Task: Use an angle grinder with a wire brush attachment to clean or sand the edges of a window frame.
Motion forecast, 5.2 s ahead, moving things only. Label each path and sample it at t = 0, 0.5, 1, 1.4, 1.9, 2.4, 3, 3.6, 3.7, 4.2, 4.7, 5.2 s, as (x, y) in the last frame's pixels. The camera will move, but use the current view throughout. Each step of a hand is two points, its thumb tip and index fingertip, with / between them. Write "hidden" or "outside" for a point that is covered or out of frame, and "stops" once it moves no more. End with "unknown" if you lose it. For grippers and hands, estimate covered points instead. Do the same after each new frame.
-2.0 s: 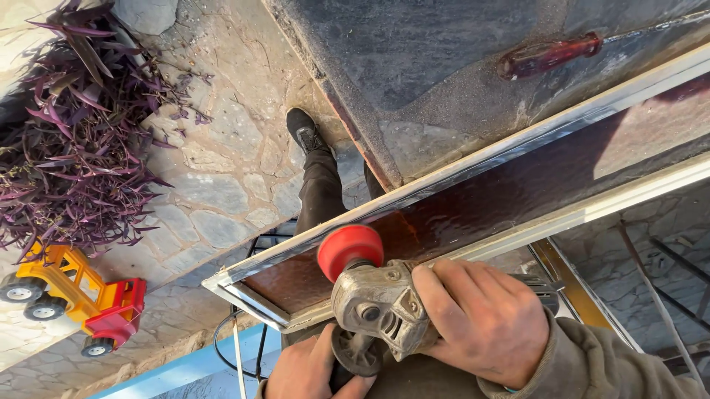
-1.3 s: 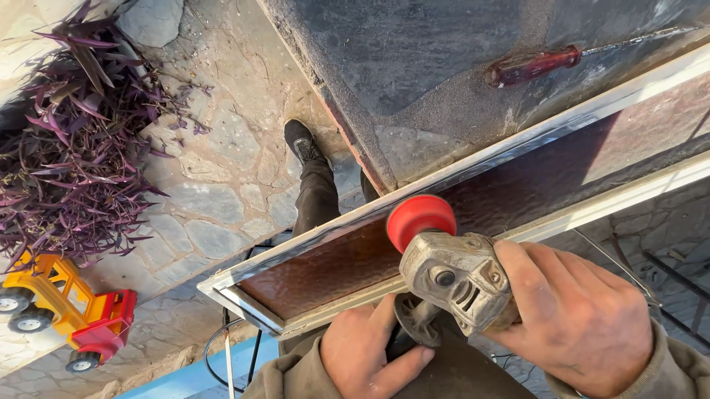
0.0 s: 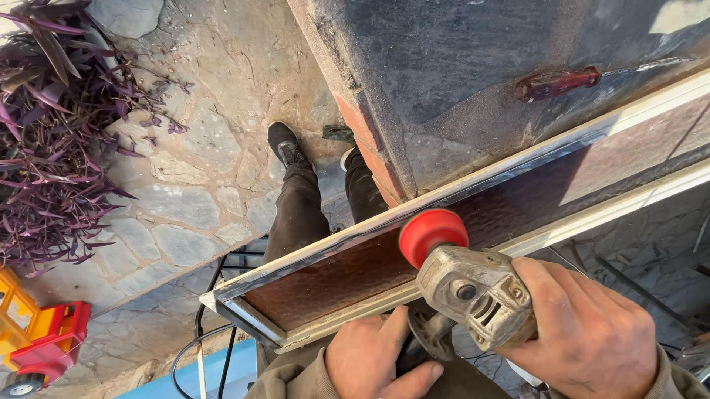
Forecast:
angle grinder with red wire cup brush: (479, 293) (431, 300) (445, 305) (480, 289) (588, 246) (514, 276) (491, 288) (502, 279) (483, 283) (551, 264) (579, 250) (604, 243)
left hand: (422, 375)/(405, 305) (406, 385)/(393, 320) (417, 385)/(388, 326) (448, 378)/(409, 323) (541, 340)/(491, 286) (476, 362)/(440, 305) (446, 377)/(410, 328) (465, 367)/(434, 313) (464, 368)/(434, 316) (515, 354)/(470, 293) (543, 342)/(500, 283) (561, 336)/(515, 280)
right hand: (474, 325)/(514, 256) (447, 332)/(477, 260) (453, 333)/(483, 258) (489, 327)/(524, 244) (585, 282)/(616, 207) (526, 301)/(561, 225) (496, 306)/(530, 239) (512, 308)/(544, 229) (510, 310)/(541, 228) (571, 289)/(608, 209) (604, 276)/(641, 196) (622, 268)/(666, 188)

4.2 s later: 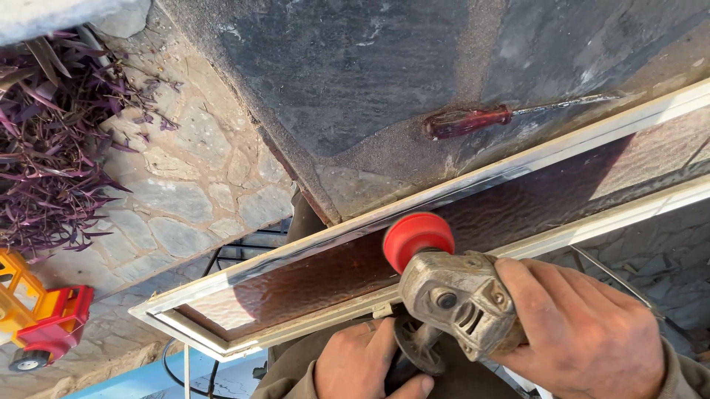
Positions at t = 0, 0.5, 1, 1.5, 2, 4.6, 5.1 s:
angle grinder with red wire cup brush: (461, 299) (484, 289) (512, 283) (548, 271) (621, 250) hidden hidden
left hand: (422, 385)/(395, 318) (445, 377)/(419, 312) (465, 371)/(437, 309) (490, 366)/(455, 308) (547, 342)/(504, 302) unknown
right hand: (468, 330)/(501, 254) (496, 320)/(529, 245) (520, 311)/(560, 237) (551, 312)/(603, 232) (611, 303)/(663, 222) unknown

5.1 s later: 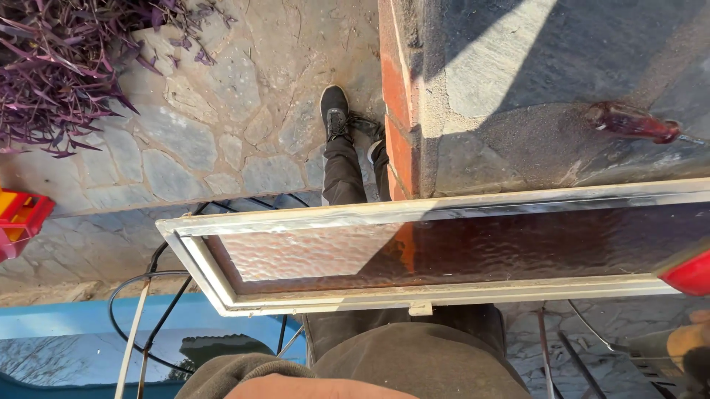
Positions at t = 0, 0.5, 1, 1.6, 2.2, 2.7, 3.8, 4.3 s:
angle grinder with red wire cup brush: hidden (640, 349) (560, 331) (555, 328) (567, 322) (562, 316) (545, 313) (534, 311)

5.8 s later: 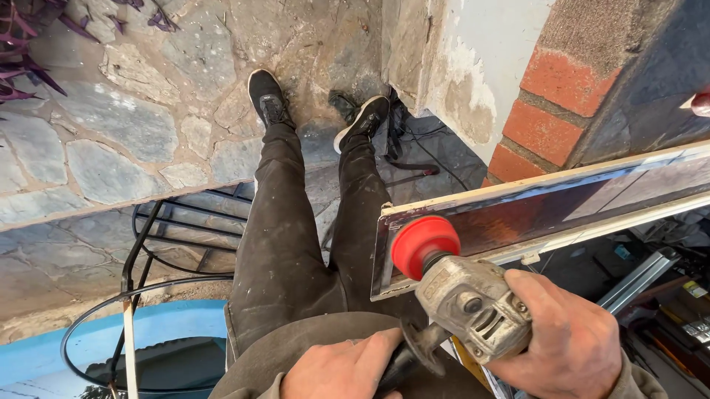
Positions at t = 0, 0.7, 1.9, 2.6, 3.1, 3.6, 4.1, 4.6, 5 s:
angle grinder with red wire cup brush: (475, 305) (468, 307) (474, 308) (483, 302) (540, 285) (468, 293) (443, 298) (457, 294) (439, 306)
left hand: outside/(394, 333) (395, 376)/(380, 349) (389, 384)/(387, 339) (399, 379)/(385, 339) (450, 360)/(441, 323) (380, 377)/(357, 334) (336, 373)/(331, 320) (348, 356)/(343, 303) (343, 366)/(341, 303)
right hand: (466, 334)/(519, 272) (471, 342)/(511, 260) (459, 334)/(516, 279) (467, 321)/(528, 269) (521, 306)/(587, 257) (486, 304)/(551, 250) (456, 323)/(535, 268) (470, 311)/(542, 270) (455, 328)/(527, 275)

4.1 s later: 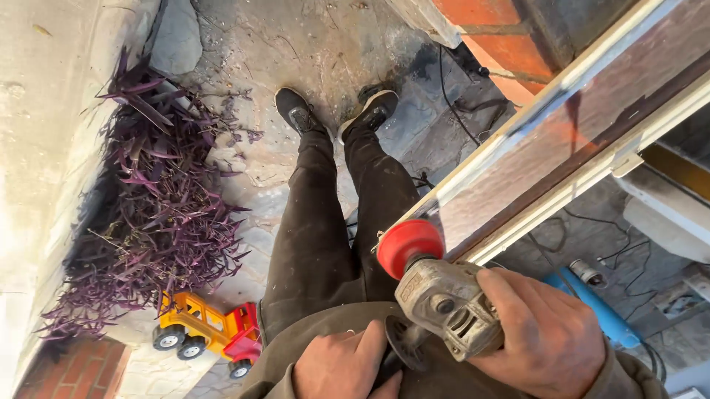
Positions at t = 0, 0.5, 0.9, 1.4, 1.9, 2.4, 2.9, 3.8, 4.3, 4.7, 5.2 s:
angle grinder with red wire cup brush: (448, 306) (461, 297) (454, 310) (472, 295) (500, 277) (501, 280) (465, 290) (476, 282) (479, 278) (509, 261) (490, 269)
left hand: (392, 380)/(374, 346) (390, 369)/(373, 335) (393, 375)/(379, 331) (409, 365)/(397, 317) (430, 350)/(416, 308) (438, 353)/(420, 308) (410, 364)/(388, 309) (403, 359)/(391, 295) (418, 349)/(419, 288) (448, 335)/(446, 260) (428, 349)/(417, 289)
right hand: (451, 331)/(489, 269) (459, 318)/(506, 264) (460, 331)/(504, 267) (478, 322)/(525, 254) (498, 303)/(553, 240) (516, 301)/(559, 230) (503, 307)/(538, 230) (512, 310)/(562, 236) (508, 309)/(555, 231) (529, 294)/(580, 217) (535, 307)/(577, 217)

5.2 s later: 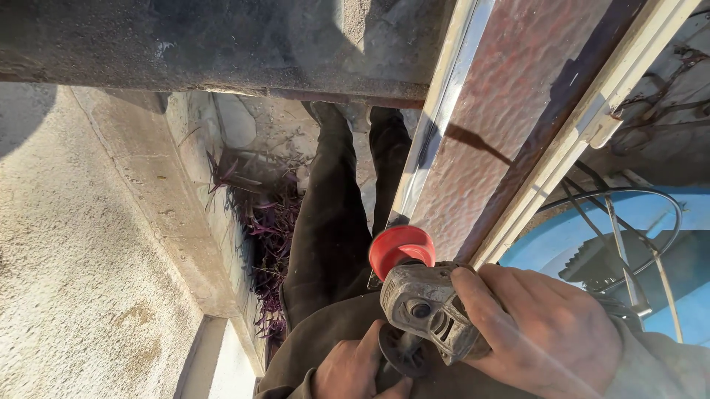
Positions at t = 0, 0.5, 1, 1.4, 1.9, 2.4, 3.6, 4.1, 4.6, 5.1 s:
angle grinder with red wire cup brush: (430, 310) (436, 306) (432, 311) (437, 301) (437, 298) (440, 296) (454, 294) (482, 272) (488, 260) (475, 272)
left hand: (400, 382)/(394, 326) (406, 376)/(404, 323) (402, 374)/(393, 315) (396, 373)/(396, 318) (391, 370)/(379, 309) (391, 364)/(378, 315) (398, 343)/(395, 317) (410, 336)/(403, 296) (409, 324)/(395, 287) (397, 324)/(390, 294)
right hand: (444, 356)/(464, 268) (457, 344)/(469, 259) (462, 340)/(466, 263) (457, 346)/(473, 257) (442, 345)/(477, 253) (460, 333)/(480, 243) (502, 324)/(511, 239) (501, 315)/(520, 225) (519, 317)/(545, 208) (500, 307)/(530, 216)

